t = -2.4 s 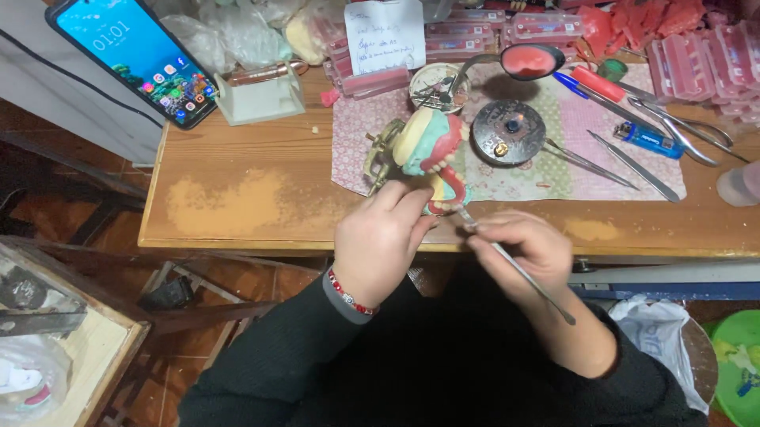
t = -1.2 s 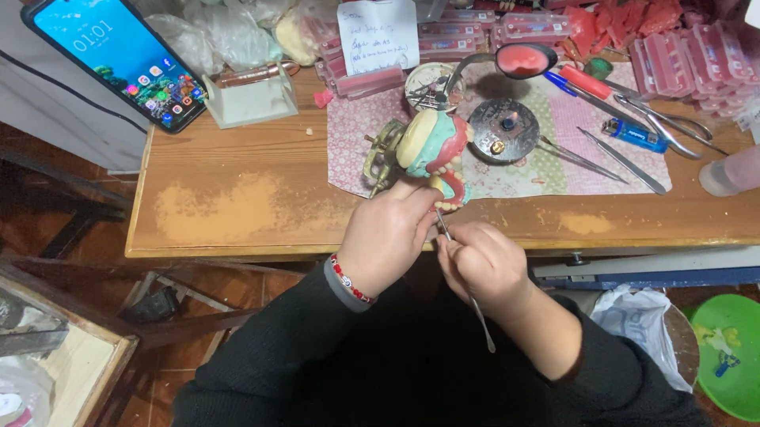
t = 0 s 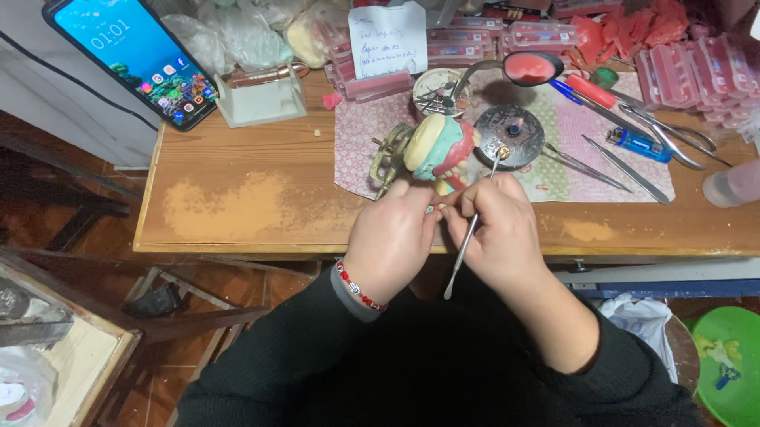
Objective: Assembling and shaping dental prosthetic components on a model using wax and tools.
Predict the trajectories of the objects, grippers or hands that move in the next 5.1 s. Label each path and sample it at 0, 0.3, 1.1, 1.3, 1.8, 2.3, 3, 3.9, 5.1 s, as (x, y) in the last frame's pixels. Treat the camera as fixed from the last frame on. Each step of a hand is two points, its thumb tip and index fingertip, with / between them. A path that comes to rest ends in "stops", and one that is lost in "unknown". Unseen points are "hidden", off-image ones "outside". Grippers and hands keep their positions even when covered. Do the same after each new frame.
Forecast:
double-ended steel wax spatula: (471, 225) (470, 225) (470, 221) (479, 213) (480, 207) (478, 205) (484, 200) (519, 200) (545, 219)
left hand: (436, 214)/(431, 199) (432, 213)/(432, 197) (432, 212)/(435, 196) (435, 213)/(430, 205) (439, 212)/(431, 205) (438, 209)/(429, 206) (438, 208)/(436, 207) (301, 162)/(300, 160) (392, 97)/(391, 85)
right hand: (447, 208)/(471, 214) (440, 207)/(467, 210) (446, 206)/(470, 211) (446, 203)/(476, 201) (446, 202)/(476, 195) (446, 200)/(476, 194) (448, 196)/(481, 192) (476, 183)/(511, 192) (500, 189)/(540, 209)

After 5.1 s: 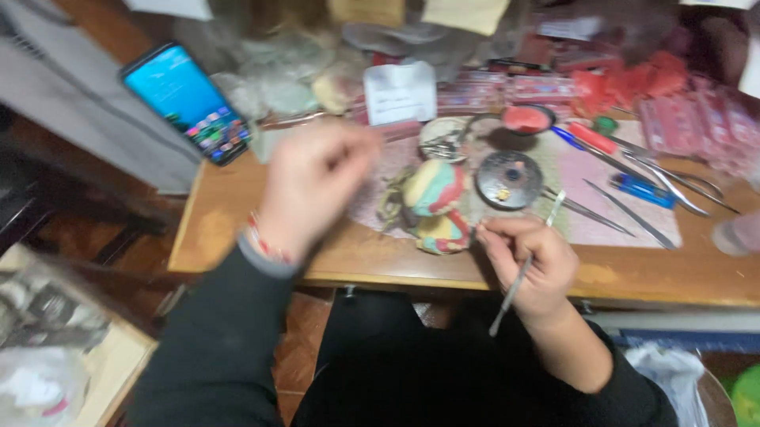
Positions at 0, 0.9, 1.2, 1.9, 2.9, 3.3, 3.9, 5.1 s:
brass articulator with denture models: (427, 205) (427, 205) (422, 213) (410, 218) (409, 215) (303, 161) (405, 218) (416, 219)
double-ended steel wax spatula: (527, 263) (505, 267) (479, 259) (461, 262) (613, 198) stops
dark-tipped metal wax knife: (589, 213) (589, 213) (589, 213) (589, 213) (589, 213) (589, 213) (589, 213) (572, 214)
left hand: (377, 161)/(376, 151) (312, 191)/(310, 186) (310, 192)/(306, 183) (354, 223)/(339, 219) (405, 205)/(408, 171) (299, 140)/(293, 122) (412, 196)/(417, 169) (420, 180)/(427, 154)
right hand: (484, 235)/(520, 254) (470, 239)/(499, 258) (450, 266)/(481, 250) (422, 284)/(459, 249) (627, 211)/(624, 213) (384, 339)/(368, 280) (555, 316)/(600, 265) (600, 231)/(599, 231)

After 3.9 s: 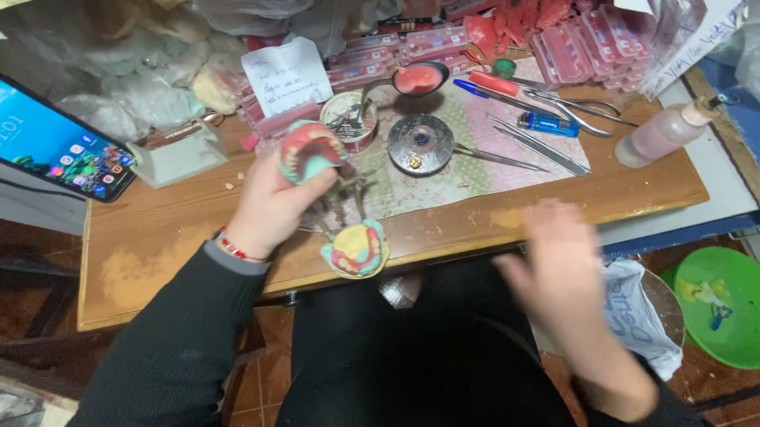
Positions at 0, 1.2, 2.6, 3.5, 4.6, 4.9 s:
brass articulator with denture models: (336, 199) (347, 198) (384, 204) (394, 212) stops
dark-tipped metal wax knife: (500, 159) (497, 161) (475, 160) stops
left hand: (332, 174)/(332, 145) (334, 156)/(338, 126) (368, 165)/(370, 136) (380, 201)/(384, 156) stops
right hand: (501, 264)/(532, 206) (527, 173)/(526, 173) (489, 159)/(478, 154) (487, 167)/(476, 155) stops

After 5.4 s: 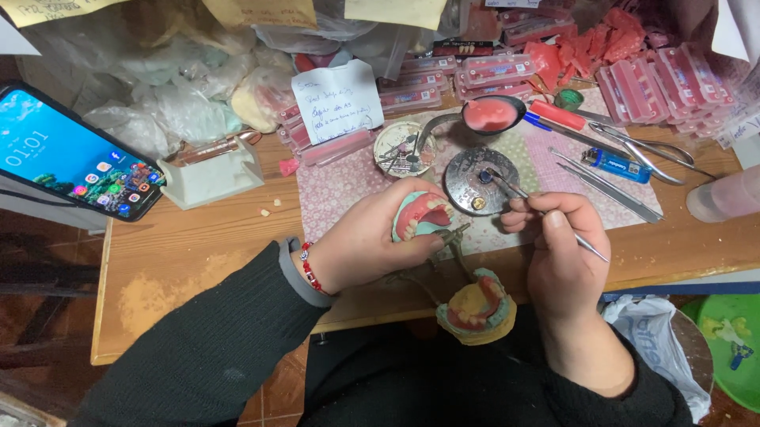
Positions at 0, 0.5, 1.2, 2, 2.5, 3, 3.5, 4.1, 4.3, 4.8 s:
dark-tipped metal wax knife: (547, 216) (546, 216) (546, 217) (548, 216) (548, 216) (547, 215) (546, 240) (482, 259) stops
left hand: (439, 246)/(439, 201) (439, 246)/(439, 202) (439, 246)/(441, 202) (440, 246)/(440, 203) (440, 246)/(440, 202) (440, 246)/(441, 202) (435, 241)/(437, 201) (433, 235)/(437, 198) stops
right hand: (554, 214)/(541, 201) (551, 214)/(538, 201) (550, 217)/(538, 201) (553, 215)/(541, 202) (554, 215)/(541, 202) (554, 214)/(541, 201) (563, 237)/(534, 219) (487, 286)/(465, 240) (485, 283)/(463, 236) (488, 283)/(460, 233)

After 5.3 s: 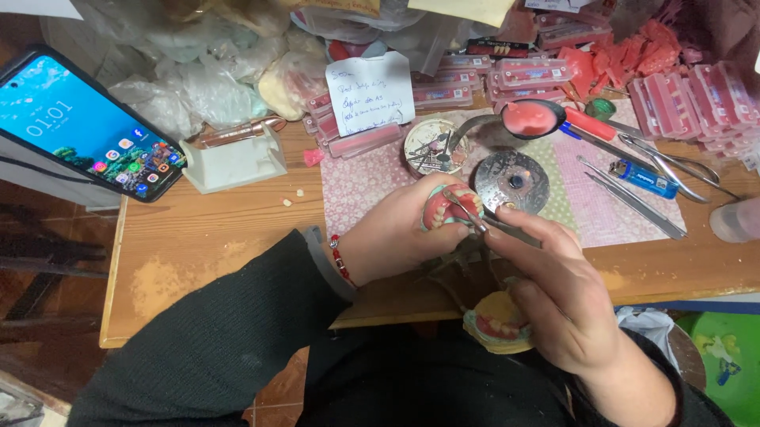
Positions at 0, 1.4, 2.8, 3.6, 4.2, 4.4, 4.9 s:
dark-tipped metal wax knife: (515, 260) (516, 262) (627, 172) (589, 245) (519, 262) stops
right hand: (522, 289)/(497, 237) (523, 290)/(499, 239) (628, 197)/(609, 170) (596, 242)/(579, 223) (522, 290)/(506, 253) stops

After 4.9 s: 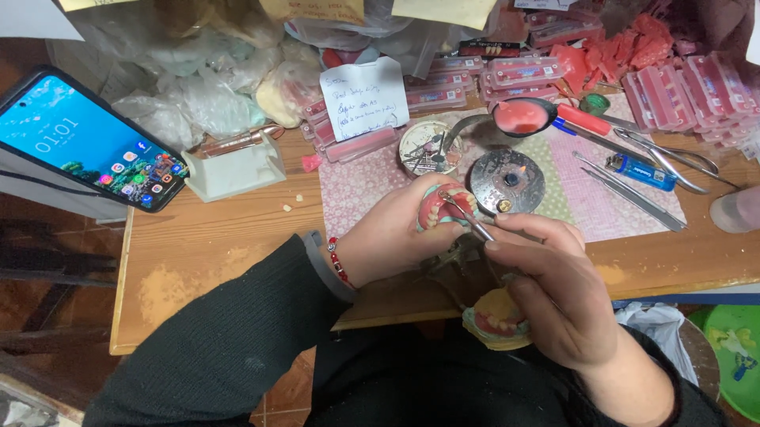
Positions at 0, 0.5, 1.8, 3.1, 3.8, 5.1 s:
brass articulator with denture models: (467, 254) (468, 256) (464, 251) (441, 235) (439, 236) (428, 239)
dark-tipped metal wax knife: (509, 256) (510, 257) (630, 142) (587, 204) stops
left hand: (457, 233)/(461, 194) (458, 232)/(462, 194) (456, 224)/(464, 189) (437, 208)/(452, 171) (448, 235)/(439, 142) (328, 222)/(324, 223)
right hand: (519, 278)/(498, 247) (520, 284)/(498, 249) (635, 155)/(613, 135) (563, 231)/(559, 217) (521, 234)/(522, 228) (499, 232)/(496, 214)

